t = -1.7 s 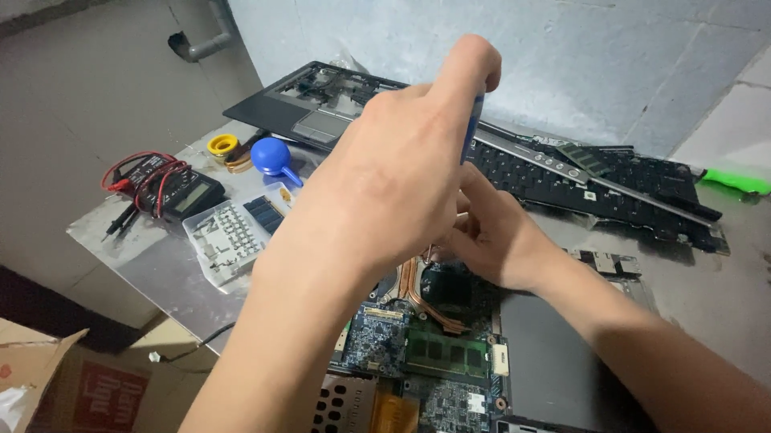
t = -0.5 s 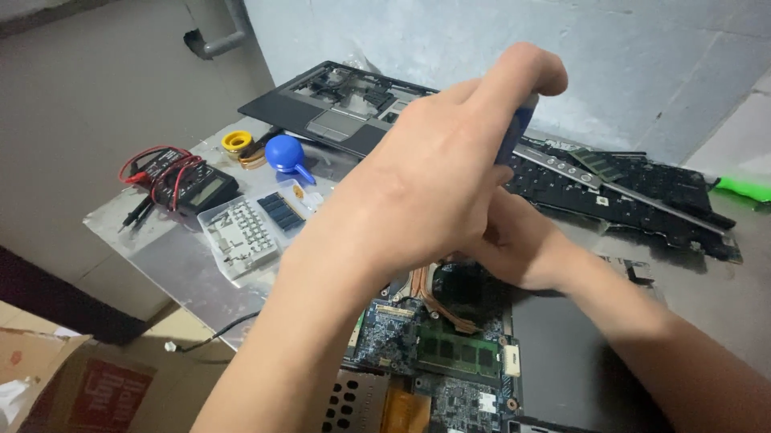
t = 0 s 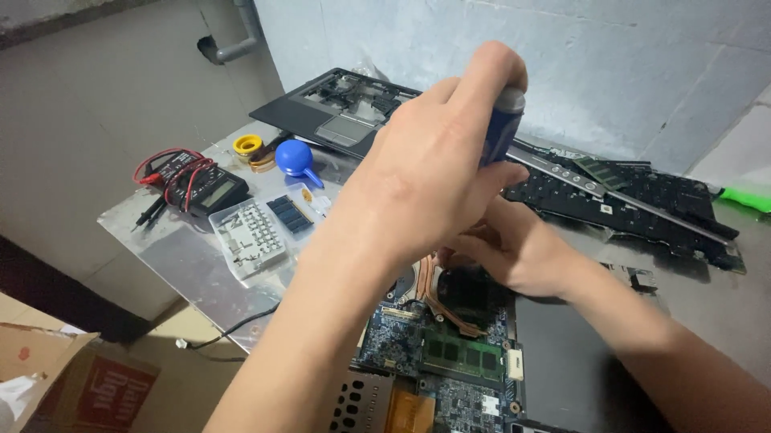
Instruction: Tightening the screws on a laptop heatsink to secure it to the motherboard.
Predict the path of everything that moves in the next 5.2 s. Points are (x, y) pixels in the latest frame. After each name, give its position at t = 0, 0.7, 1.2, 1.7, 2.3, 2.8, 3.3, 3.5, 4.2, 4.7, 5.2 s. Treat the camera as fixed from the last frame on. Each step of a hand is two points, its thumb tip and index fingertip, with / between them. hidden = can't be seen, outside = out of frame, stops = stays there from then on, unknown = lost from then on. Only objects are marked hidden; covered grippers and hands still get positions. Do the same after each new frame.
left hand: (512, 183)/(503, 102) (469, 187)/(526, 101) (466, 187)/(517, 100) (472, 186)/(517, 100) (483, 191)/(516, 108) (449, 206)/(518, 122) (475, 183)/(516, 120) (459, 187)/(520, 121) (501, 184)/(502, 106) (503, 192)/(487, 120) (515, 191)/(488, 119)
right hand: (453, 239)/(447, 235) (469, 245)/(463, 199) (452, 250)/(443, 247) (450, 249)/(442, 248) (451, 260)/(442, 255) (460, 268)/(470, 254) (457, 270)/(459, 237) (450, 260)/(459, 234) (457, 265)/(458, 239) (453, 265)/(452, 243) (450, 263)/(452, 239)

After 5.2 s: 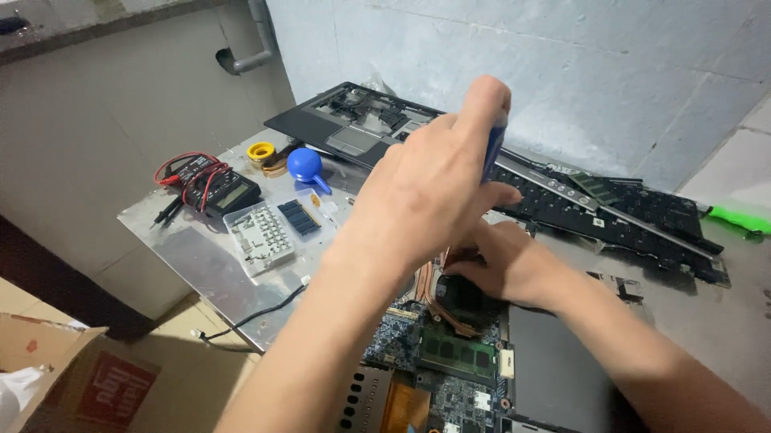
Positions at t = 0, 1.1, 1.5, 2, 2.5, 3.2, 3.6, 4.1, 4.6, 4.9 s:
left hand: (511, 200)/(487, 134) (481, 193)/(517, 113) (468, 190)/(513, 125) (470, 202)/(527, 130) (438, 209)/(545, 126) (509, 198)/(495, 134) (488, 195)/(506, 126) (471, 191)/(506, 128) (473, 191)/(490, 126) (449, 188)/(503, 123)
right hand: (450, 269)/(453, 246) (473, 216)/(477, 240) (461, 214)/(445, 229) (451, 248)/(452, 246) (457, 244)/(448, 239) (452, 247)/(446, 248) (449, 250)/(447, 250) (445, 259)/(451, 252) (462, 296)/(445, 251) (458, 297)/(447, 254)

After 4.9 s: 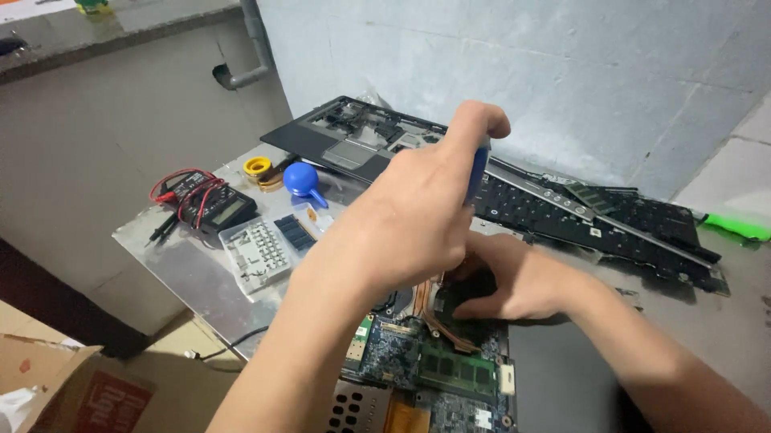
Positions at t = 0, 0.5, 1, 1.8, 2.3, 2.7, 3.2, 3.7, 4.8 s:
left hand: (444, 209)/(496, 144) (475, 216)/(487, 150) (481, 214)/(495, 155) (493, 209)/(491, 149) (496, 211)/(508, 145) (465, 207)/(504, 139) (463, 201)/(498, 137) (470, 209)/(502, 135) (482, 204)/(500, 145)
right hand: (456, 313)/(444, 269) (449, 306)/(438, 272) (462, 229)/(479, 219) (467, 225)/(476, 219) (464, 228)/(473, 217) (470, 225)/(454, 231) (470, 219)/(455, 229) (470, 224)/(461, 230) (465, 231)/(461, 211)

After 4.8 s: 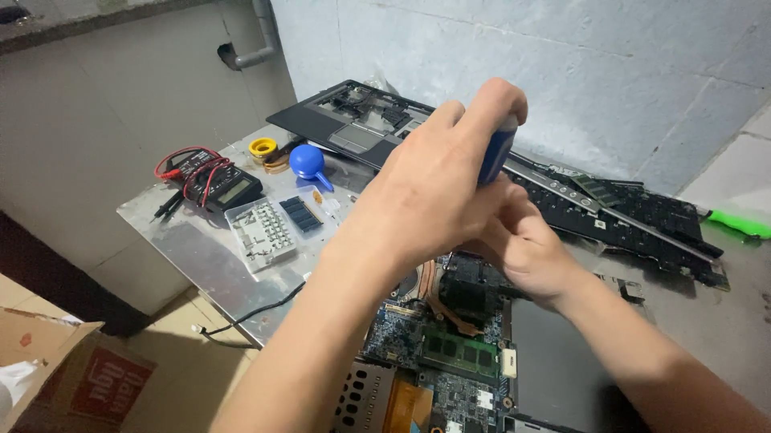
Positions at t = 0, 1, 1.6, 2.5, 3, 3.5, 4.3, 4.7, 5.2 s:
blue-handled screwdriver: (492, 166) (482, 164) (486, 167) (489, 175) (482, 172) (492, 171) (494, 168) (353, 95) (318, 206)
left hand: (493, 185)/(513, 126) (466, 190)/(505, 122) (474, 189)/(513, 123) (498, 190)/(532, 117) (501, 188)/(514, 120) (509, 196)/(514, 119) (473, 192)/(522, 118) (385, 107)/outside (325, 225)/(323, 197)
right hand: (471, 216)/(467, 196) (465, 217)/(460, 216) (465, 217)/(450, 202) (481, 204)/(480, 202) (477, 211)/(479, 218) (473, 212)/(468, 214) (480, 203)/(477, 227) (464, 291)/(465, 278) (458, 313)/(456, 284)

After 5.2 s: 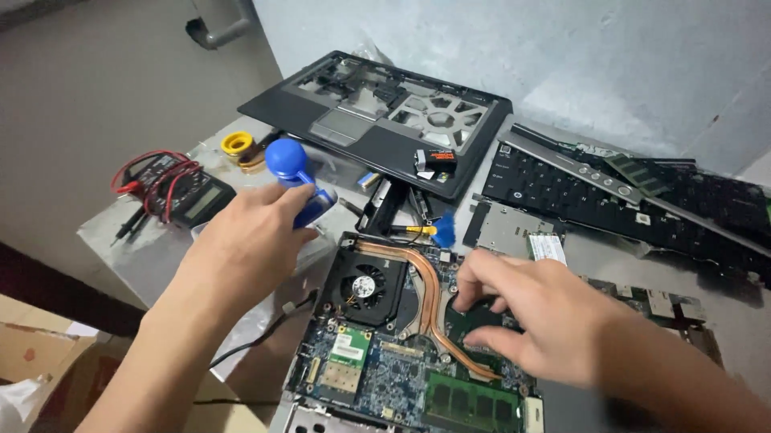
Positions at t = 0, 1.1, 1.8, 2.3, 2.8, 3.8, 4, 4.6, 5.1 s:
blue-handled screwdriver: (301, 216) (281, 242) stops
left hand: (310, 240)/(305, 206) (410, 327)/(403, 321) (381, 340)/(405, 340) (386, 315)/(391, 309) (399, 350)/(400, 310) (410, 337)/(405, 314) (376, 346)/(402, 319) (409, 318)/(417, 324) (408, 324)/(405, 330)
right hand: (472, 345)/(469, 309) (469, 336)/(492, 316) (475, 311)/(497, 312) (461, 324)/(499, 313) (460, 326)/(500, 307) (444, 328)/(466, 286) (446, 321)/(466, 286) (459, 303)/(455, 289) (450, 312)/(443, 297)

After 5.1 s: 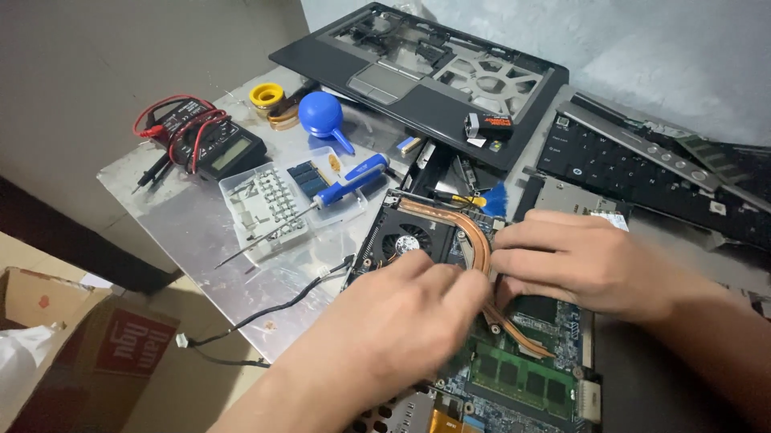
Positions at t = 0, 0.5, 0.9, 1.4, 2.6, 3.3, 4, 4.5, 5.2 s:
blue-handled screwdriver: (316, 202) (343, 189) (356, 157) (443, 175) (569, 180) (571, 161) (486, 174) (457, 270) (486, 285)
left hand: (460, 300)/(458, 307) (350, 212)/(355, 188) (330, 179)/(342, 149) (443, 207)/outside (485, 241)/(705, 51) (520, 201)/(612, 60) (481, 189)/(506, 81) (443, 310)/(468, 249) (452, 276)/(465, 266)
right hand: (509, 291)/(497, 274) (501, 299)/(457, 261) (499, 300)/(454, 265) (505, 295)/(445, 273) (479, 275)/(473, 285) (496, 277)/(508, 283) (491, 279)/(465, 276) (500, 293)/(534, 258) (507, 263)/(549, 268)

